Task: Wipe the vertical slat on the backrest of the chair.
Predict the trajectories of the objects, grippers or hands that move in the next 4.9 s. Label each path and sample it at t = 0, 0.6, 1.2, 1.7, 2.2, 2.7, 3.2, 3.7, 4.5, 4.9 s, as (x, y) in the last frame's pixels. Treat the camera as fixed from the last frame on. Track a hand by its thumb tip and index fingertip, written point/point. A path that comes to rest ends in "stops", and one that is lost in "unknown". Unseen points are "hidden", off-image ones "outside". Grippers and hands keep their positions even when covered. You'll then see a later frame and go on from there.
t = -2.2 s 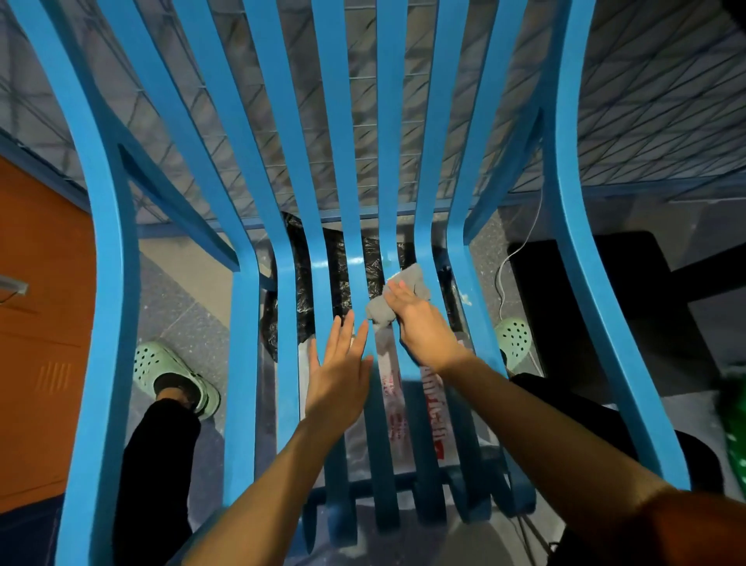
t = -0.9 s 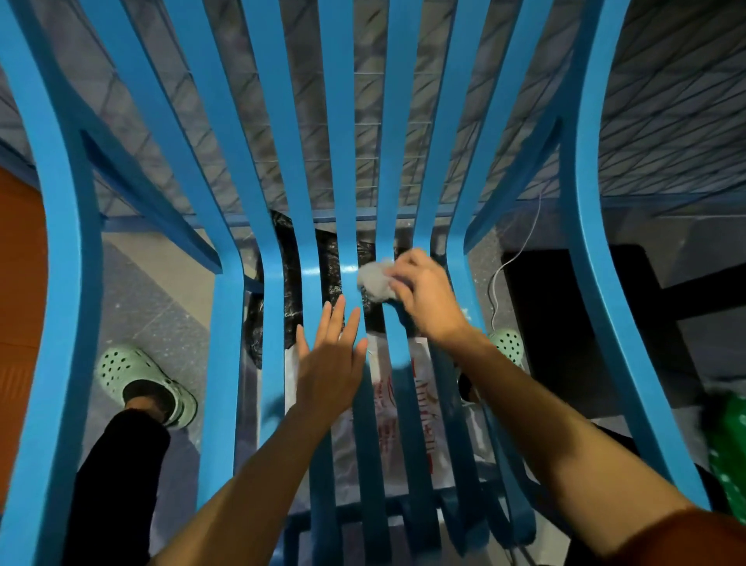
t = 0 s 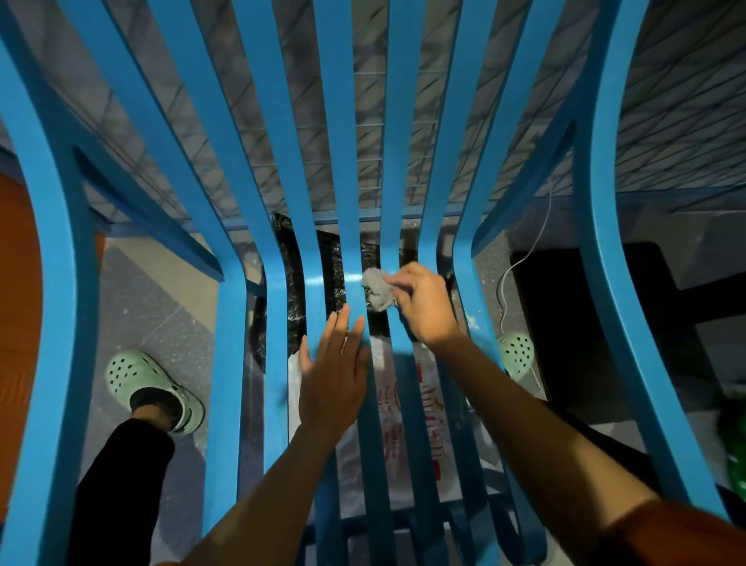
small gray cleaning cloth: (377, 289) (387, 278) (409, 360) (402, 414) (423, 449) (412, 523) (411, 479) (382, 485) (419, 515) (439, 481)
left hand: (364, 342)/(360, 321) (364, 345)/(360, 318) (356, 348)/(354, 321) (366, 391)/(354, 351) (369, 460)/(356, 415) (368, 473)/(359, 426) (344, 482)/(342, 431) (335, 483)/(334, 429) (414, 491)/(414, 487) (420, 461)/(423, 446)
right hand: (399, 290)/(389, 281) (400, 284)/(391, 267) (420, 368)/(414, 361) (419, 433)/(407, 418) (449, 458)/(435, 428) (434, 546)/(417, 513) (435, 510)/(418, 473) (411, 495)/(383, 459) (439, 535)/(442, 474) (442, 496)/(435, 475)

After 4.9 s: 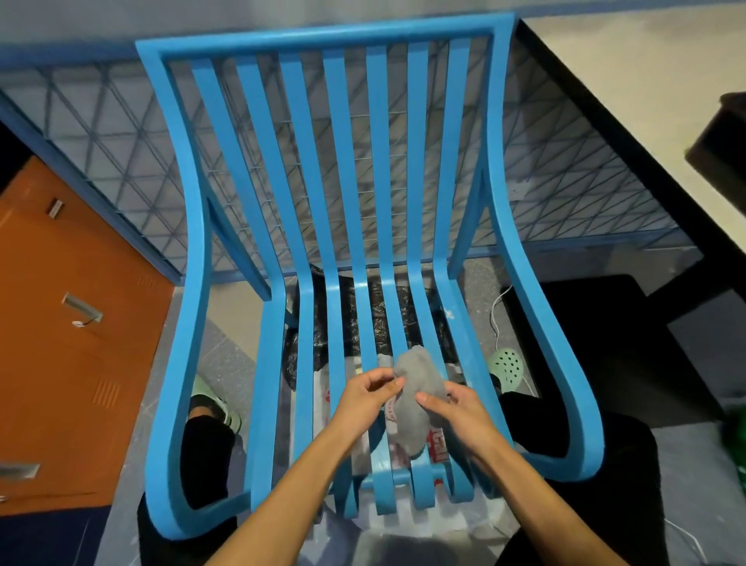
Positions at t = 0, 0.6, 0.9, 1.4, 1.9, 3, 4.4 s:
small gray cleaning cloth: (415, 394) (394, 387) (386, 331) (381, 309) (397, 405) (433, 401) (449, 433)
left hand: (402, 382)/(405, 377) (363, 362)/(369, 348) (371, 335)/(368, 313) (372, 341)/(368, 329) (381, 387)/(377, 355) (411, 417)/(411, 380) (419, 392)/(413, 358)
right hand: (415, 398)/(412, 390) (408, 386)/(392, 378) (407, 335)/(387, 319) (399, 312)/(389, 299) (418, 413)/(393, 390) (455, 413)/(435, 389) (449, 441)/(451, 438)

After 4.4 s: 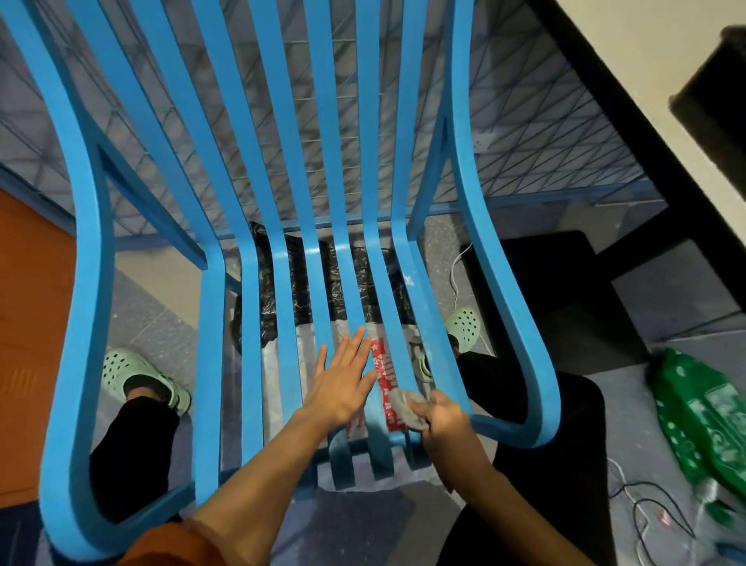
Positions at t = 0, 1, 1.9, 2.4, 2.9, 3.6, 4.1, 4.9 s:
small gray cleaning cloth: (408, 407) (372, 254) (392, 346) (388, 322) (367, 247) (335, 247) (336, 253) (361, 365)
left hand: (377, 367)/(370, 331) (359, 318)/(362, 307) (357, 320)/(358, 298) (345, 316)/(344, 288) (355, 323)/(342, 301) (358, 321)/(345, 293) (358, 321)/(345, 297) (338, 348)/(333, 317)
right hand: (408, 415)/(410, 411) (393, 269)/(375, 260) (410, 360)/(396, 353) (408, 336)/(392, 323) (387, 262)/(374, 259) (361, 259)/(346, 254) (363, 269)/(350, 262) (384, 383)/(356, 353)

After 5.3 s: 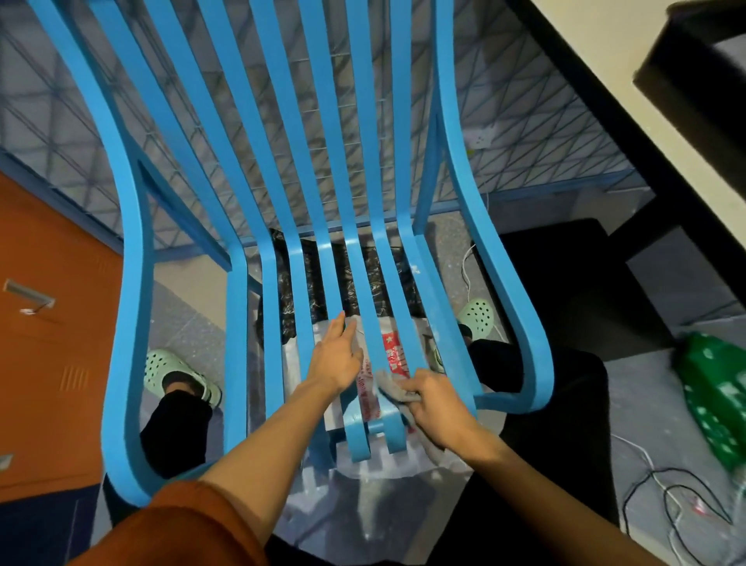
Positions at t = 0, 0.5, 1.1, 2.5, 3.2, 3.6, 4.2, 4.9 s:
small gray cleaning cloth: (395, 389) (454, 365) (422, 301) (416, 234) (392, 248) (400, 227) (429, 295) (448, 354)
left hand: (358, 347)/(353, 315) (392, 344)/(393, 310) (398, 320)/(396, 302) (399, 308)/(399, 286) (399, 311)/(394, 279) (397, 307)/(394, 282) (402, 307)/(397, 282) (387, 338)/(378, 307)
right hand: (410, 397)/(388, 383) (474, 383)/(467, 367) (433, 313)/(418, 292) (421, 234)/(422, 231) (397, 236)/(396, 241) (414, 230)/(405, 227) (439, 305)/(430, 295) (466, 362)/(463, 347)

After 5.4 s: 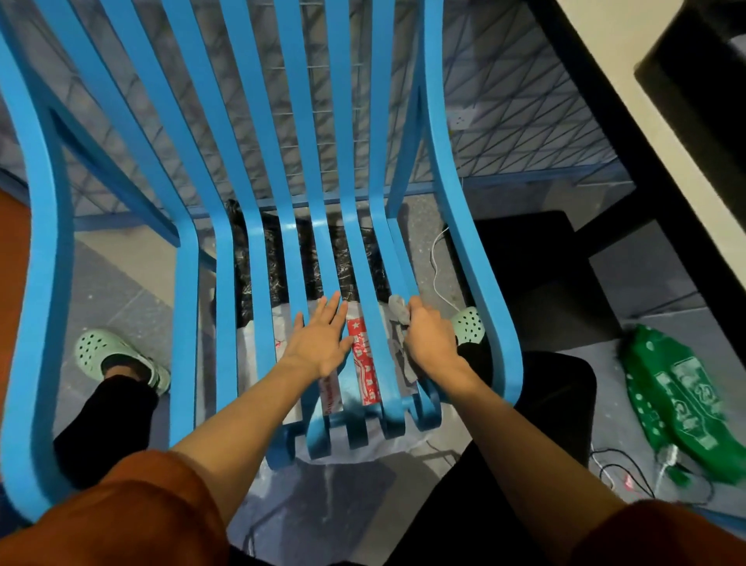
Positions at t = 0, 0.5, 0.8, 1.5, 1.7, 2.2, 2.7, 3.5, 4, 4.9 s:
small gray cleaning cloth: (399, 313) (384, 363) (370, 324) (340, 205) (341, 210) (337, 256) outside (290, 27) (317, 215) (339, 7)
left hand: (352, 335)/(343, 299) (353, 334)/(345, 299) (349, 312)/(345, 280) (335, 289)/(324, 262) (332, 286)/(324, 266) (304, 275)/(299, 246) outside outside outside outside
right hand: (417, 329)/(412, 309) (398, 374)/(389, 358) (389, 334)/(374, 321) (359, 213)/(348, 208) (359, 216)/(347, 207) (343, 246)/(340, 244) outside (306, 42)/(297, 36) (333, 217)/(319, 211) (351, 6)/outside

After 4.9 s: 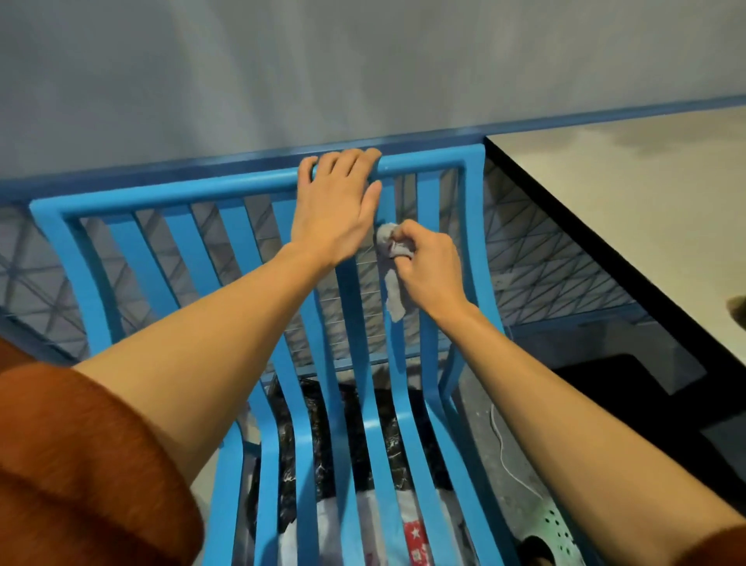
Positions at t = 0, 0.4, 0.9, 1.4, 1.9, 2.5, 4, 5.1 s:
small gray cleaning cloth: (392, 254) (393, 285) (403, 410) (433, 194) (430, 200) (424, 249) (307, 238) (192, 429)
left hand: (374, 179)/(373, 154) (374, 177)/(372, 153) (372, 183)/(370, 156) (378, 175)/(372, 154) (377, 178)/(373, 156) (378, 182)/(371, 155) (267, 214)/(275, 172) (108, 344)/(68, 311)
right hand: (403, 253)/(395, 244) (412, 289)/(408, 280) (416, 409)/(405, 403) (450, 185)/(443, 179) (445, 186)/(443, 180) (444, 241)/(437, 227) (318, 233)/(316, 226) (225, 408)/(217, 414)

